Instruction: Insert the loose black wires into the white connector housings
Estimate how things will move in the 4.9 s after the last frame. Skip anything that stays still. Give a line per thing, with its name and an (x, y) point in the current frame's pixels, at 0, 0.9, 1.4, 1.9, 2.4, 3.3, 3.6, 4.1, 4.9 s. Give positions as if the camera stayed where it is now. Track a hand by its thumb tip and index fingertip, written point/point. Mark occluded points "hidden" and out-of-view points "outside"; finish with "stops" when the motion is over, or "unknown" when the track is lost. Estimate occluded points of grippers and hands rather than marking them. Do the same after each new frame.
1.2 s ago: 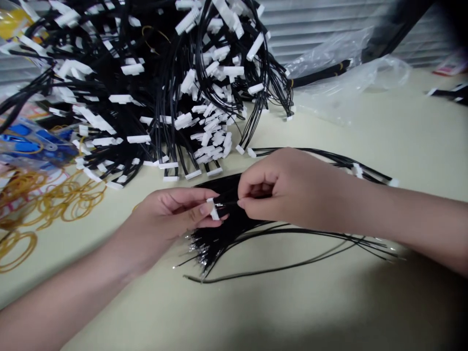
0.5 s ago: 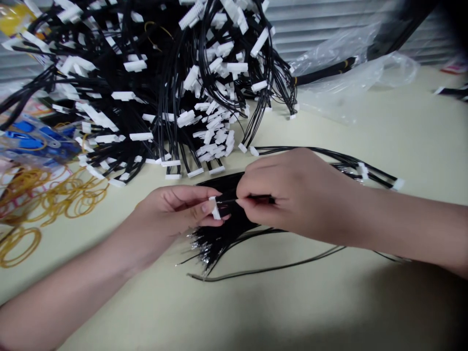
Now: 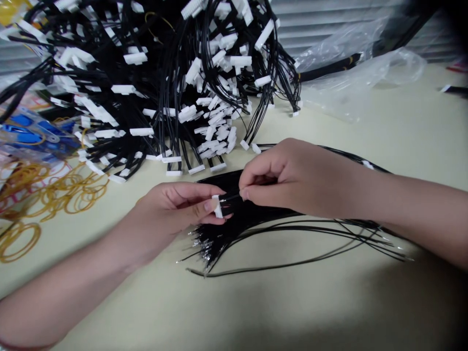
right hand: (249, 194)/(256, 209) (248, 197)/(250, 209) (247, 193)/(251, 205) (255, 204)/(260, 209) (247, 198)/(255, 207) (244, 192)/(252, 200) (244, 193)/(253, 200) (247, 198)/(260, 205) (244, 200)/(263, 210)

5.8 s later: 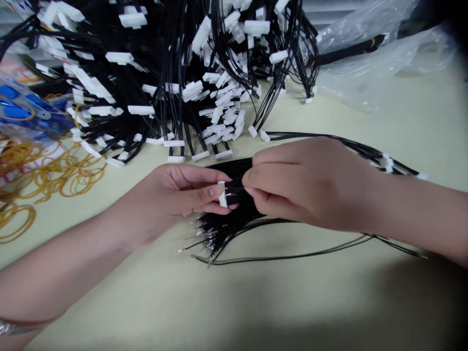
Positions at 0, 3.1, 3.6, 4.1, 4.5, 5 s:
white connector housing with black wires: (222, 194) hidden hidden hidden (237, 175) (230, 175)

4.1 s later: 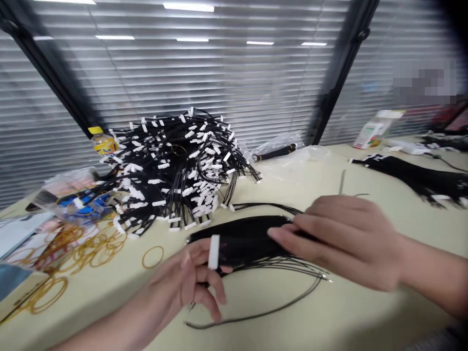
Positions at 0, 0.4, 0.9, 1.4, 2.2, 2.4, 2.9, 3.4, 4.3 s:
white connector housing with black wires: (214, 252) (199, 239) (203, 238) (197, 237) (198, 236) (195, 233) (190, 228) (189, 226) (190, 231)
left hand: (194, 254)/(222, 252) (207, 238)/(209, 228) (203, 238)/(208, 230) (199, 237)/(207, 228) (199, 237)/(202, 225) (196, 235)/(199, 222) (193, 229)/(195, 216) (192, 228)/(195, 216) (190, 231)/(196, 220)
right hand: (297, 239)/(275, 230) (255, 218)/(239, 217) unknown

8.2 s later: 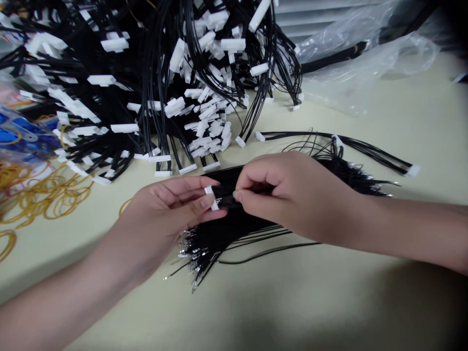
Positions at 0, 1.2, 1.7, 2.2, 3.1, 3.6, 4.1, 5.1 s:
black wire with metal tips: (273, 250) (273, 250) (273, 250) (273, 250) (273, 250) (235, 274) (234, 188) (228, 192)
right hand: (240, 195)/(252, 209) (241, 193)/(253, 208) (243, 194)/(254, 210) (242, 196)/(248, 212) (241, 195)/(245, 203) (254, 266)/(257, 272) (257, 192)/(255, 198) (250, 185)/(240, 191)

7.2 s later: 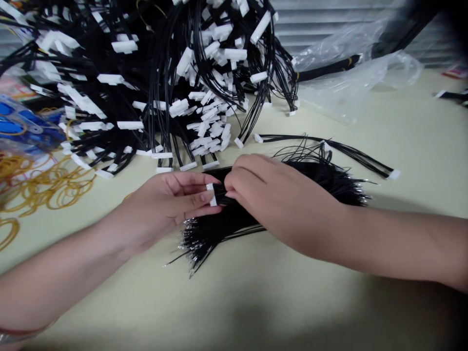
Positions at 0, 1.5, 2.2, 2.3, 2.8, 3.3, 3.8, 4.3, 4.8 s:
black wire with metal tips: hidden (222, 229) (233, 187) (233, 187) (229, 189) hidden hidden hidden hidden
black wire with metal tips: hidden hidden hidden hidden hidden hidden (212, 255) (234, 187) (233, 185)
right hand: (235, 191)/(236, 199) (230, 214)/(229, 225) (250, 185)/(260, 192) (249, 183)/(261, 192) (244, 184)/(254, 192) (230, 269)/(238, 258) (230, 249)/(232, 257) (256, 185)/(267, 193) (250, 180)/(256, 189)

